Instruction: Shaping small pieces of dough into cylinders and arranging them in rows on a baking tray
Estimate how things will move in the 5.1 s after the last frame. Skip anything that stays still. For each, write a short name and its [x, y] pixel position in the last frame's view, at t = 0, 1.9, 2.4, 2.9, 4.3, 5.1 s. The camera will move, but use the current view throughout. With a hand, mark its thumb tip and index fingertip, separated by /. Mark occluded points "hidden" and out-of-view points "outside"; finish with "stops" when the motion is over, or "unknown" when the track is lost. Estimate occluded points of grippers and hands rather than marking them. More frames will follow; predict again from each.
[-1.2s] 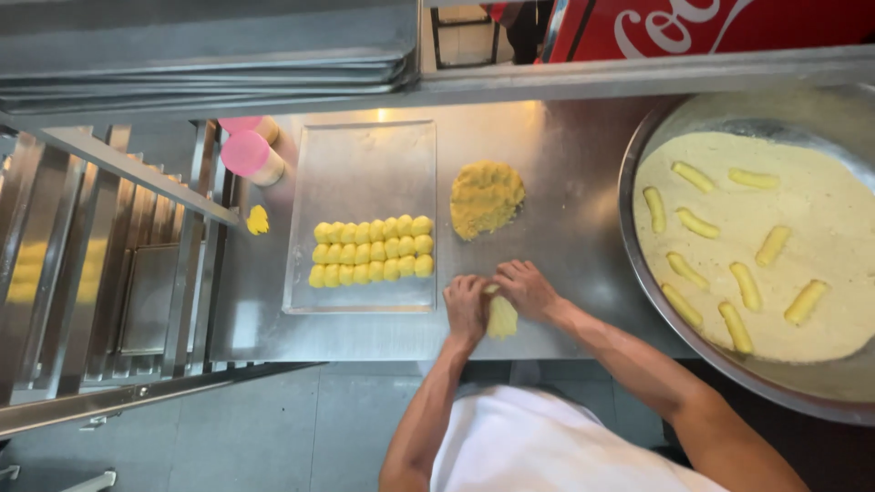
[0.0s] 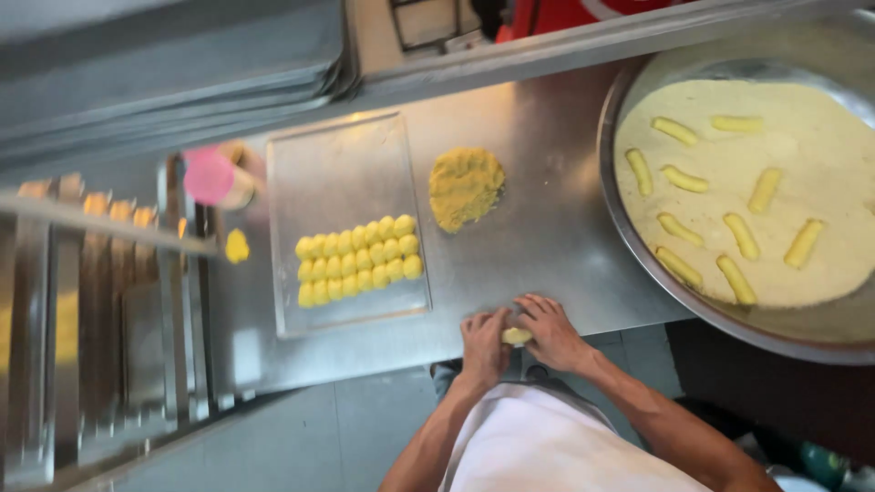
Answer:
yellow dough piece: [517, 335] [720, 157] [727, 164] stops
yellow dough piece: [305, 247] [305, 247] [303, 242] [470, 265] [485, 285] [487, 295]
left hand: [508, 350]/[508, 312] [465, 275]/[451, 251] [298, 236]/[295, 224] [472, 263]/[468, 251] [489, 343]/[492, 319] [418, 322]/[423, 306]
right hand: [528, 339]/[515, 320] [726, 163]/[766, 161] [680, 224]/[684, 221] [469, 258]/[471, 255] [501, 335]/[493, 315] [454, 199]/[446, 189]

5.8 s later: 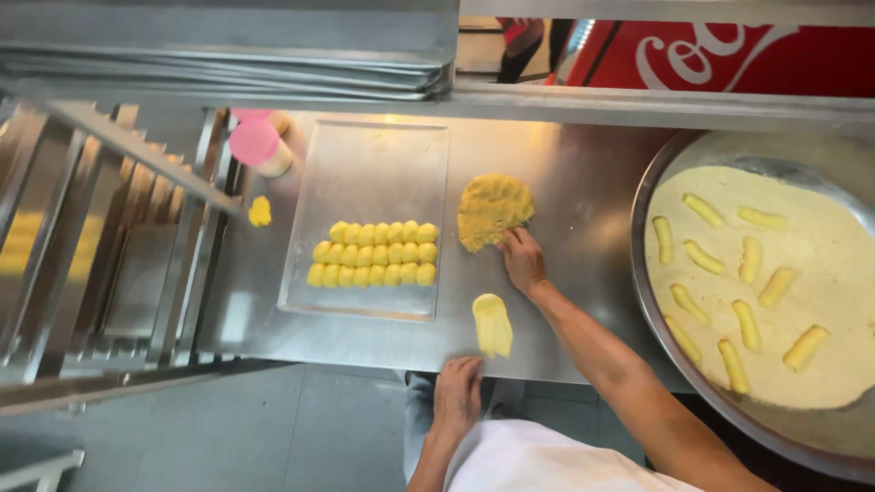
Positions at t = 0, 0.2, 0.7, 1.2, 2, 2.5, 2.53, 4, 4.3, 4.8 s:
yellow dough piece: [492, 324] [492, 324] [493, 324] [488, 300] [492, 316] [495, 317] [494, 319] [498, 331] [497, 348] [521, 353]
left hand: [477, 375]/[481, 362] [496, 397]/[498, 381] [480, 311]/[476, 287] [494, 329]/[496, 305] [477, 302]/[480, 284] [467, 270]/[465, 263] [474, 275]/[469, 265] [495, 348]/[496, 336] [498, 373]/[502, 343] [511, 355]/[532, 326]
right hand: [500, 243]/[503, 232] [509, 248]/[513, 254] [489, 308]/[490, 292] [503, 324]/[498, 305] [494, 303]/[491, 297] [474, 252]/[474, 248] [477, 261]/[479, 253] [515, 351]/[514, 335] [522, 379]/[511, 349] [533, 353]/[536, 330]

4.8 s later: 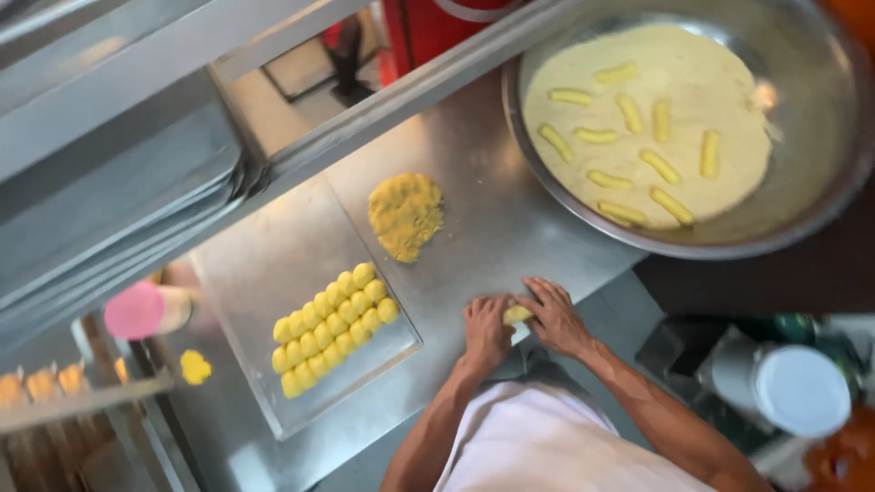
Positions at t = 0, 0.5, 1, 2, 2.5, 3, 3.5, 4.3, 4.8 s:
yellow dough piece: [517, 314] [497, 217] [695, 79] stops
yellow dough piece: [282, 359] [282, 359] [282, 359] [282, 359] [281, 355] [433, 301] [427, 311] [456, 305] [458, 315]
left hand: [511, 334]/[511, 299] [388, 353]/[361, 333] [491, 300]/[480, 265] [399, 332]/[372, 318] [274, 360]/[262, 344] [432, 303]/[424, 292] [428, 332]/[421, 329] [478, 335]/[473, 324] [490, 375]/[484, 350]
right hand: [526, 320]/[515, 299] [445, 180]/[465, 144] [519, 317]/[538, 280] [729, 114]/[746, 94] [551, 228]/[558, 212] [432, 303]/[432, 296] [382, 307]/[375, 280] [483, 328]/[471, 321] [460, 301]/[455, 297]

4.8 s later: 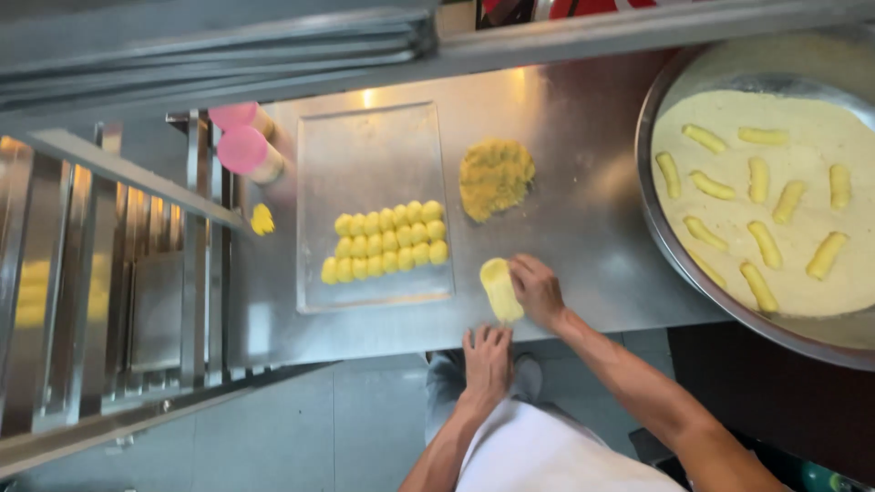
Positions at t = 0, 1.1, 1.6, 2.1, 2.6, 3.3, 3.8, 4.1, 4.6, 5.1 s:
yellow dough piece: [500, 288] [505, 292] [496, 287] [506, 287] [498, 274] [501, 288] [512, 296] [509, 298] [510, 295] [513, 311]
left hand: [504, 353]/[509, 329] [492, 336]/[490, 320] [493, 277]/[486, 263] [503, 293]/[497, 278] [494, 287]/[499, 267] [481, 258]/[477, 249] [503, 292]/[500, 274] [498, 283]/[498, 270] [505, 288]/[500, 276] [508, 316]/[505, 305]
right hand: [509, 277]/[506, 272] [494, 242]/[493, 228] [498, 276]/[491, 259] [518, 286]/[510, 278] [504, 288]/[502, 275] [487, 248]/[487, 239] [506, 290]/[502, 272] [504, 282]/[501, 270] [507, 285]/[506, 272] [523, 311]/[519, 299]

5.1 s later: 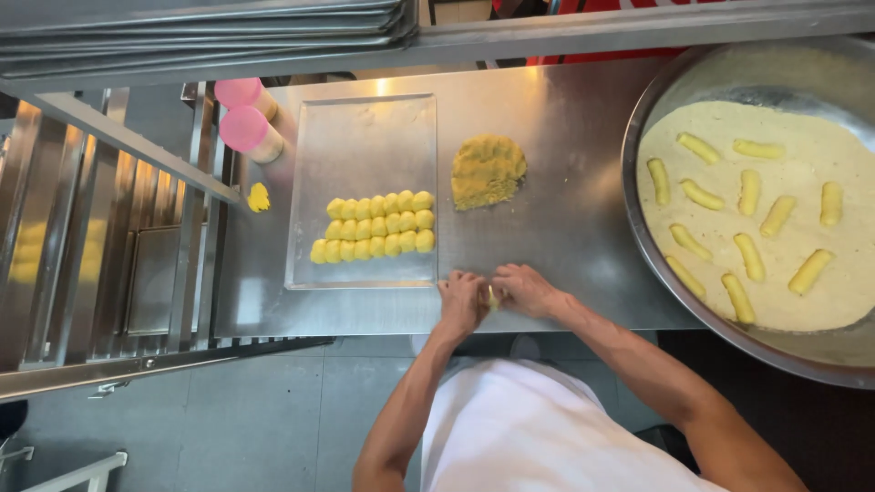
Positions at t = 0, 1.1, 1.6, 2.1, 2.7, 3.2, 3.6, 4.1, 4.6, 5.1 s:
yellow dough piece: [489, 297] [527, 290] [530, 252] [557, 282] [799, 152] stops
yellow dough piece: [319, 251] [319, 251] [319, 251] [319, 251] [319, 251] [316, 241] [482, 250] [465, 252] [484, 259] [491, 275]
left hand: [484, 301]/[482, 290] [454, 272]/[449, 231] [439, 281]/[434, 245] [580, 274]/[602, 258] [392, 266]/[370, 244] [313, 240]/[310, 230] [479, 249]/[474, 244] [453, 277]/[448, 269] [486, 281]/[487, 274] [488, 343]/[492, 311]
right hand: [498, 296]/[496, 284] [493, 285]/[512, 255] [480, 250]/[502, 222] [584, 278]/[599, 255] [809, 184]/[844, 179] [586, 218]/[591, 211] [481, 248]/[485, 244] [428, 224]/[435, 199] [490, 280]/[484, 274] [503, 337]/[497, 307]

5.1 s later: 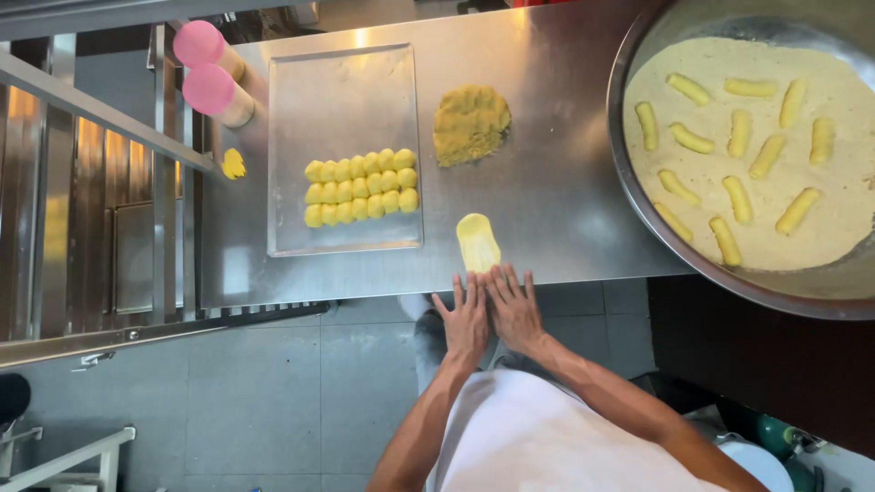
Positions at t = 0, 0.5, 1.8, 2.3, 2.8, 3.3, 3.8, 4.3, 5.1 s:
yellow dough piece: [479, 246] [456, 233] [474, 246] [477, 247] [477, 247] [482, 250] [480, 246] [475, 233] [480, 245]
left hand: [479, 314]/[482, 282] [411, 253]/[418, 234] [448, 251]/[448, 231] [430, 252]/[426, 234] [441, 235]/[439, 212] [472, 230]/[468, 225] [462, 237]/[460, 229] [470, 240]/[471, 224] [455, 223]/[454, 229]
right hand: [494, 308]/[486, 278] [448, 148]/[447, 134] [472, 232]/[473, 225] [489, 163]/[487, 162] [465, 199]/[460, 197] [478, 227]/[482, 220] [495, 233]/[495, 222] [472, 233]/[467, 228] [512, 206]/[510, 199]

